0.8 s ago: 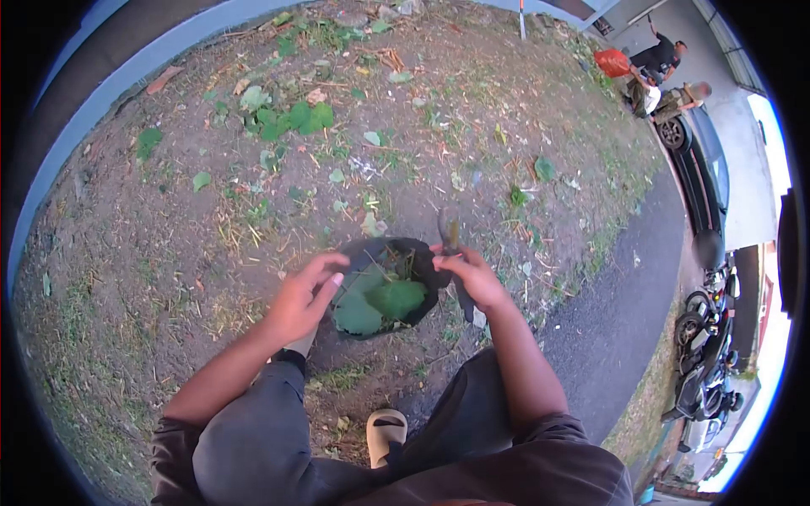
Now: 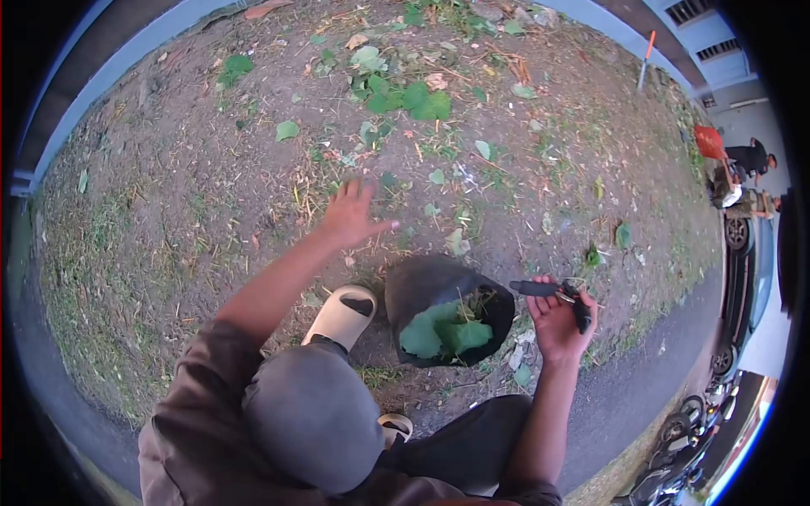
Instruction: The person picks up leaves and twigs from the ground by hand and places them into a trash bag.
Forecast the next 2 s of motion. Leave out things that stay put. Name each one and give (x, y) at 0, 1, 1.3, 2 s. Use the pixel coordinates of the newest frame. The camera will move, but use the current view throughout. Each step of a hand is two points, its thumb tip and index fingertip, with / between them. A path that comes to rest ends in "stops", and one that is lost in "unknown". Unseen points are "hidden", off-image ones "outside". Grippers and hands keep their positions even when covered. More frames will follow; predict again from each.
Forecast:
black pruning shears: (566, 296) (652, 323) (648, 339) (670, 346)
bunch of broad green leaves: (413, 100) (448, 107) (454, 110) (466, 162)
left hand: (391, 223)/(373, 179) (447, 105)/(430, 77) (454, 120)/(440, 88) (460, 164)/(469, 158)
right hand: (585, 293)/(553, 279) (670, 323)/(645, 305) (664, 336)/(640, 328) (681, 355)/(657, 326)

